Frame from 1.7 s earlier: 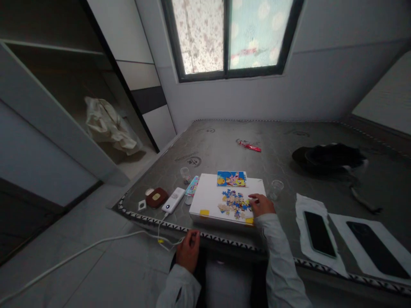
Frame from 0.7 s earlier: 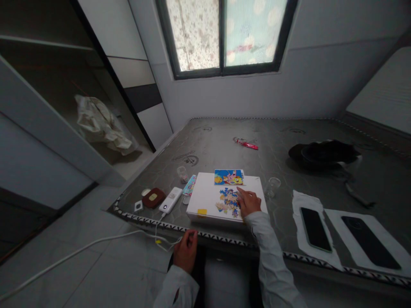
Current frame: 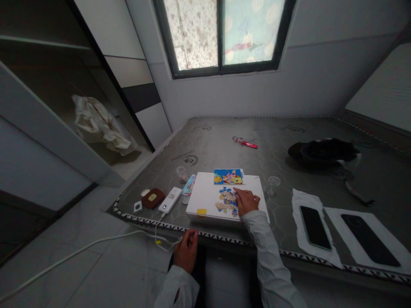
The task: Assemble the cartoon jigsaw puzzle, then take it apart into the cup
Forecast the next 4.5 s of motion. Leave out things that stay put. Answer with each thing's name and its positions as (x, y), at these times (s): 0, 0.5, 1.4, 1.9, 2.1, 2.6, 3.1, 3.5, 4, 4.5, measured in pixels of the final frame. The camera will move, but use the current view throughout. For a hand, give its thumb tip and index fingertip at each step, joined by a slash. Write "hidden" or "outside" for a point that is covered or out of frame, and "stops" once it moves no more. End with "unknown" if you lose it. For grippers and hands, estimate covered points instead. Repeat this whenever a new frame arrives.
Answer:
clear plastic cup: (272, 186) (272, 186) (272, 186) (272, 186) (272, 186) (272, 186) (274, 185) (277, 188) (233, 196) (192, 195)
left hand: (196, 234)/(197, 234) (196, 235)/(197, 235) (195, 235)/(197, 234) (196, 235)/(196, 235) (196, 234)/(197, 235) (199, 234)/(199, 235) (200, 234)/(200, 234) (200, 233)/(200, 233) (226, 221)/(217, 207) (206, 201)/(197, 191)
right hand: (237, 196)/(233, 189) (233, 198)/(229, 190) (221, 200)/(218, 191) (235, 195)/(230, 188) (251, 197)/(250, 191) (255, 200)/(257, 198) (270, 190)/(276, 180) (276, 187)/(278, 188) (243, 198)/(244, 197) (236, 203)/(240, 195)

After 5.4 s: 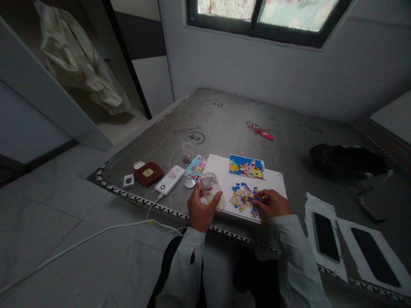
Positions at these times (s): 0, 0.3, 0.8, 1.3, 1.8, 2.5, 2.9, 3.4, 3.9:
clear plastic cup: (207, 187) (214, 191) (231, 200) (232, 200) (232, 200) (231, 201) (243, 200) stops
loose jigsaw puzzle pieces: (246, 198) (246, 200) (247, 198) (247, 198) (246, 199) (247, 199) (255, 202) (249, 201) (255, 202)
left hand: (220, 192)/(208, 183) (226, 196)/(212, 184) (235, 206)/(224, 187) (235, 205)/(224, 187) (234, 205)/(223, 187) (234, 206)/(224, 188) (243, 208)/(233, 188) (246, 209)/(239, 190) (240, 204)/(233, 188)
right hand: (253, 201)/(256, 197) (255, 200)/(257, 198) (256, 199)/(256, 195) (254, 198)/(255, 192) (250, 196)/(253, 191) (255, 194)/(257, 192) (265, 188)/(265, 186) (250, 200)/(246, 197) (260, 194)/(256, 189)

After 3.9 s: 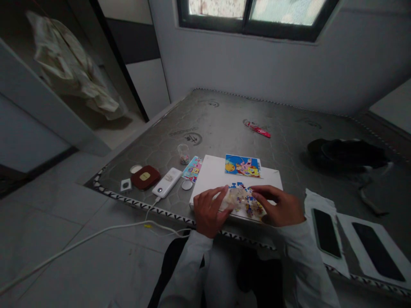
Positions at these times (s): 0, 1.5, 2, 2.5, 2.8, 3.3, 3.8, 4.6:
clear plastic cup: (232, 199) (232, 199) (231, 198) (218, 192) (214, 192) stops
loose jigsaw puzzle pieces: (250, 202) (251, 203) (241, 197) (243, 199) (238, 196) stops
left hand: (235, 205)/(227, 188) (233, 202)/(227, 188) (234, 204)/(231, 190) (224, 197)/(213, 183) (221, 196)/(208, 182) stops
right hand: (254, 194)/(251, 188) (252, 191)/(253, 189) (244, 198)/(239, 198) (249, 199)/(251, 188) (231, 206)/(235, 189) (239, 199)/(239, 195) (240, 198)/(240, 189) (244, 198)/(241, 194)

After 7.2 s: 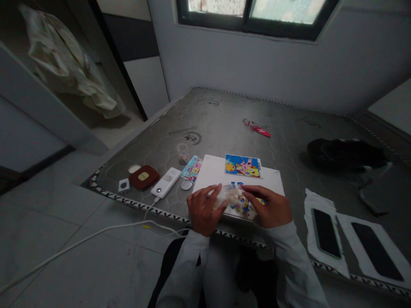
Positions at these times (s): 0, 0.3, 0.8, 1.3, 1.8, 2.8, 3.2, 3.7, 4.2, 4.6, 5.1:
clear plastic cup: (227, 196) (216, 193) (218, 193) (219, 193) (223, 194) (226, 196) (215, 192) (205, 193) stops
loose jigsaw puzzle pieces: (243, 202) (238, 196) (238, 194) (240, 199) (245, 200) (240, 201) (244, 200) (238, 196) (238, 195) (243, 201) (248, 202)
left hand: (227, 199)/(220, 186) (221, 196)/(211, 184) (222, 196)/(212, 184) (223, 197)/(213, 184) (224, 198)/(218, 185) (228, 201)/(222, 186) (222, 197)/(208, 182) (216, 194)/(197, 181) stops
right hand: (245, 193)/(242, 187) (235, 204)/(239, 187) (237, 197)/(237, 190) (243, 192)/(240, 190) (248, 188)/(245, 186) (240, 199)/(231, 192) (246, 196)/(243, 188) (225, 205)/(236, 181) (232, 196)/(231, 190) (243, 196)/(244, 187) (268, 195)/(270, 200)

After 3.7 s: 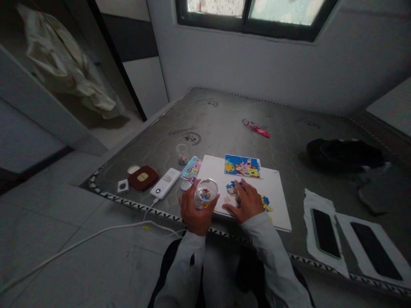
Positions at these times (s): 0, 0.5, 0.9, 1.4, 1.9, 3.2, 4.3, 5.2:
loose jigsaw puzzle pieces: (238, 196) (238, 196) (243, 201) stops
right hand: (225, 205)/(236, 181) (232, 196)/(231, 190) (243, 196)/(244, 187) (268, 196)/(270, 201) (289, 183)/(284, 204) (260, 209)/(268, 196) (260, 201)/(264, 194) (264, 195)/(266, 196)

